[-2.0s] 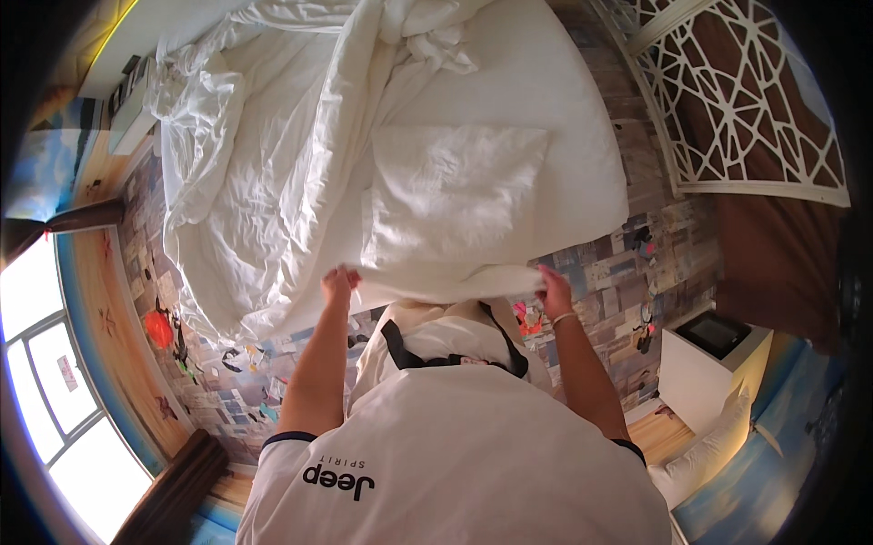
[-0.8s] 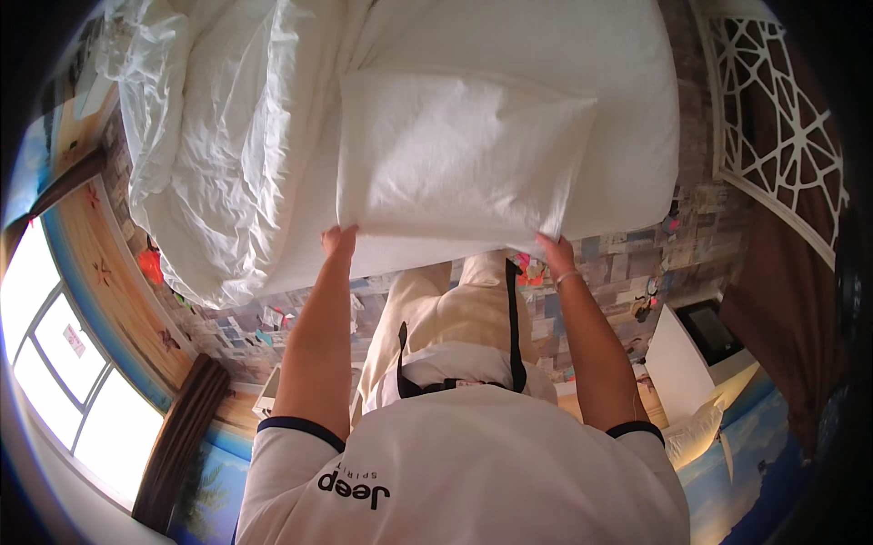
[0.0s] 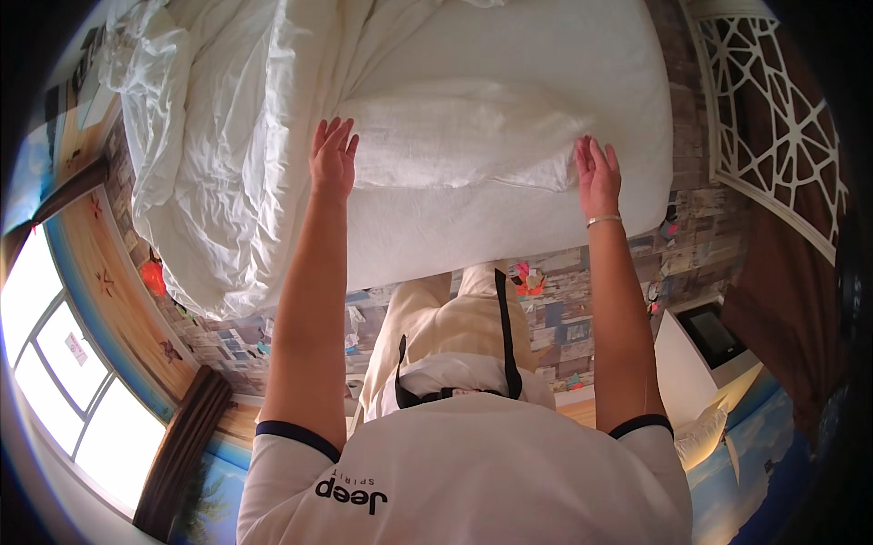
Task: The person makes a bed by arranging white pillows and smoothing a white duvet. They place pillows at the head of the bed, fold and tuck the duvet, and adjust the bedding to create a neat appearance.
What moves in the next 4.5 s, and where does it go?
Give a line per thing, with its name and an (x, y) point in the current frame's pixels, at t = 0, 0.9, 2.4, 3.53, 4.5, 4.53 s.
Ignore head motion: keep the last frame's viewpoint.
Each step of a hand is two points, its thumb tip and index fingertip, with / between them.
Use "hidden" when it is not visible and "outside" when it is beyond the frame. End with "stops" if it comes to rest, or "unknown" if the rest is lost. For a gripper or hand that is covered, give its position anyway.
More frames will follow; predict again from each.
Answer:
white pillowcase: (461, 136) (470, 137) (465, 135) (385, 132) (494, 249) (507, 271)
left hand: (342, 130)/(328, 122) (380, 148)/(398, 123) (398, 133)/(399, 102) (432, 225)/(422, 196) (445, 209)/(466, 207) (460, 219)/(484, 218)
right hand: (591, 148)/(600, 144) (559, 172)/(555, 169) (533, 137)/(533, 113) (388, 150)/(404, 121) (472, 274)/(476, 252) (474, 284)/(479, 261)

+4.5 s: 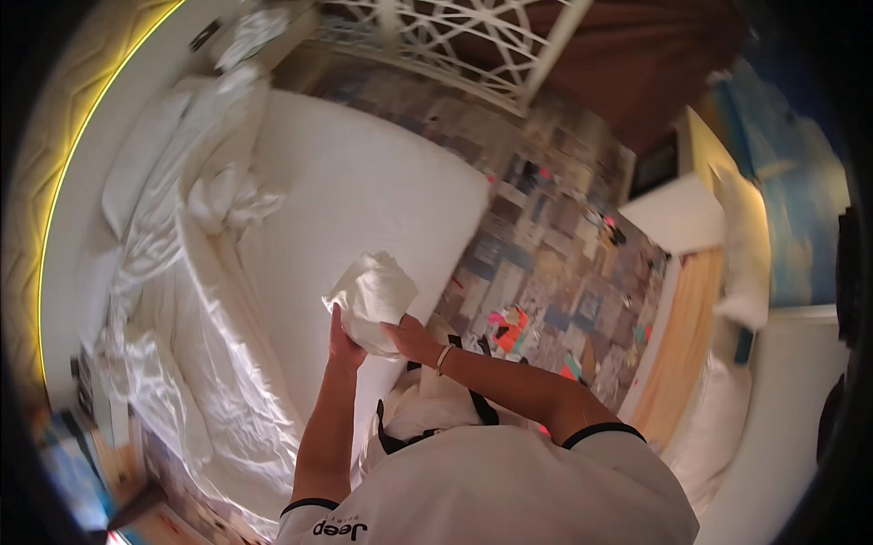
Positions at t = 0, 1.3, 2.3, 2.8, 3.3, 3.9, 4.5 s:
white pillowcase: (372, 300) (731, 428) hidden hidden hidden hidden hidden
white quilted duvet: (198, 327) (198, 327) (198, 327) (198, 327) (198, 327) (198, 327) (190, 225)
left hand: (346, 308)/(363, 298) (566, 349)/(565, 354) (420, 223)/(428, 233) (454, 182)/(457, 185) (420, 135)/(430, 136) (291, 110)/(280, 116) (242, 143)/(234, 146)
right hand: (383, 331)/(380, 319) (680, 381)/(677, 377) (479, 171)/(481, 179) (503, 97)/(506, 103) (484, 65)/(487, 70) (381, 37)/(384, 40) (300, 53)/(304, 54)

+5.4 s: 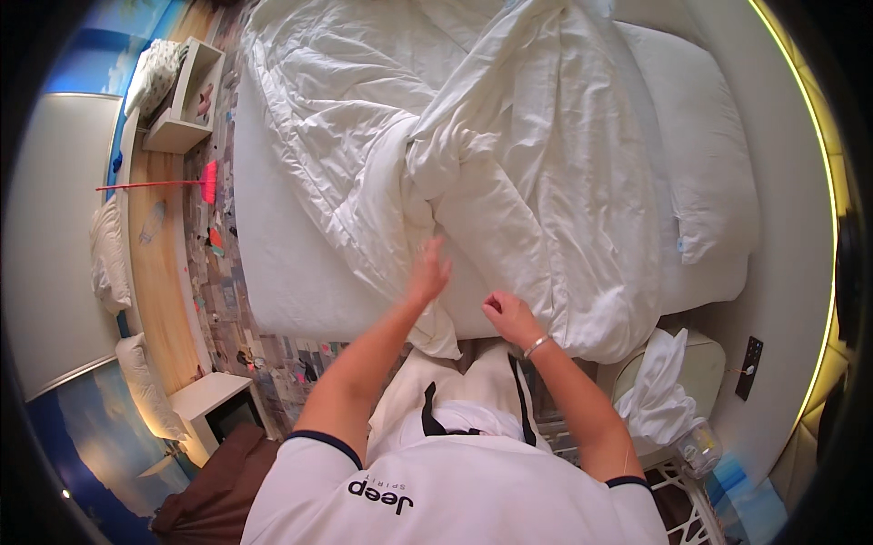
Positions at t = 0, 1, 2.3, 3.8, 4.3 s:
white quilted duvet: (396, 150) (380, 151) (371, 153) (358, 151) (388, 160)
white duvet cover: (573, 184) (551, 184) (541, 182) (548, 188) (552, 205)
left hand: (449, 261)/(439, 239) (440, 263)/(427, 228) (299, 213)/(295, 219) (285, 138)/(285, 111) (357, 227)/(356, 196)
right hand: (486, 307)/(489, 306) (471, 213)/(474, 215) (523, 229)/(521, 248) (479, 265)/(479, 239) (483, 283)/(482, 270)

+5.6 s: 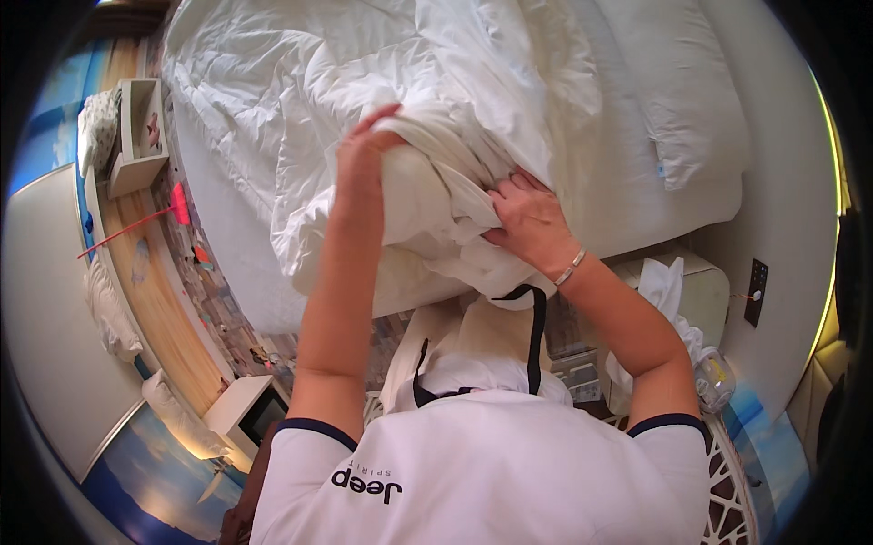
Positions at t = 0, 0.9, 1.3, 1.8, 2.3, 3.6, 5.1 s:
white quilted duvet: (348, 123) (339, 113) (346, 122) (335, 136) (325, 113) (328, 116) (330, 86)
white duvet cover: (511, 116) (501, 92) (504, 103) (499, 104) (496, 81) (498, 110) (506, 88)
left hand: (399, 135)/(399, 106) (416, 198)/(425, 165) (356, 183)/(355, 164) (283, 206)/(265, 192) (410, 186)/(402, 157) (416, 178)/(413, 172) (428, 211)/(416, 187)
right hand: (493, 230)/(493, 201) (454, 232)/(454, 201) (484, 223)/(465, 208) (496, 234)/(487, 209) (467, 155)/(460, 144) (510, 211)/(508, 200) (435, 268)/(433, 252)

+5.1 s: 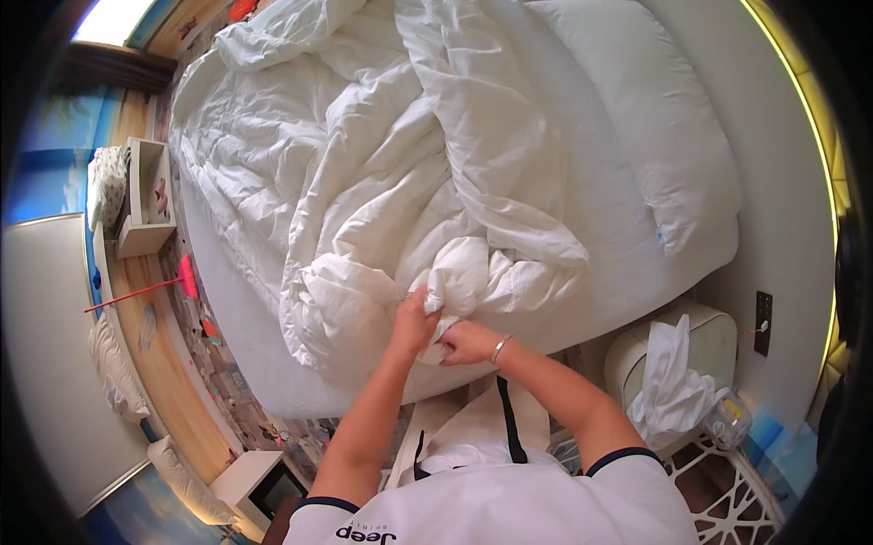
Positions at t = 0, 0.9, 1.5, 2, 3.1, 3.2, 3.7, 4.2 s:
white quilted duvet: (334, 184) (333, 181) (329, 193) (325, 171) (326, 163) (328, 164) (312, 180) (315, 192)
white duvet cover: (505, 177) (508, 187) (504, 176) (508, 179) (498, 149) (499, 152) (510, 171) (520, 199)
left hand: (436, 310)/(424, 286) (322, 240)/(315, 234) (442, 228)/(439, 207) (307, 261)/(308, 251) (365, 199)/(372, 195) (322, 208)/(333, 201) (392, 206)/(393, 183) (368, 285)/(364, 262)
right hand: (446, 364)/(444, 348) (533, 261)/(531, 249) (547, 201)/(545, 189) (575, 227)/(577, 221) (553, 154)/(554, 153) (555, 162)/(556, 165) (469, 221)/(470, 187) (508, 244)/(506, 230)

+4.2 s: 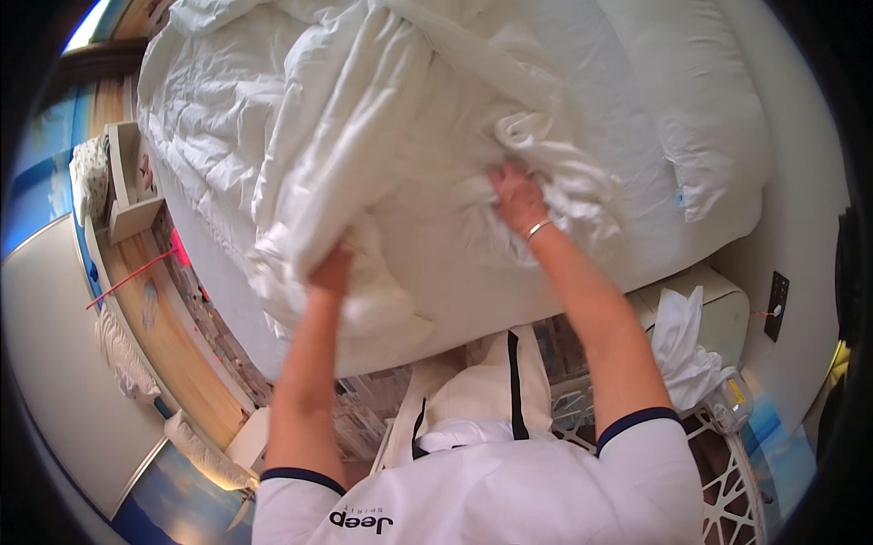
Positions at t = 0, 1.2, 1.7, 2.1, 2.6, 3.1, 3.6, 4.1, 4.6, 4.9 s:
white quilted duvet: (286, 150) (276, 97) stops
white duvet cover: (511, 143) (485, 120) (516, 111) (532, 133) (552, 127) (252, 276) stops
white pillow with blue tag: (689, 95) (689, 95) (689, 95) (689, 95) (676, 62) (716, 70) (648, 236) outside outside (407, 540)
left hand: (346, 248)/(338, 224) (443, 167)/(440, 168) (441, 148)/(423, 134) (494, 191)/(489, 179) (528, 212)/(528, 205) (575, 224)/(569, 213) (555, 289)/(572, 273) outside (385, 543)/outside (400, 520)/(410, 512)
right hand: (501, 194)/(497, 178) (435, 100)/(445, 98) (490, 123)/(492, 124) (521, 152)/(527, 152) (692, 185)/(688, 199) (699, 179)/(687, 172) (591, 371)/(603, 351) outside outside (385, 517)/(405, 509)

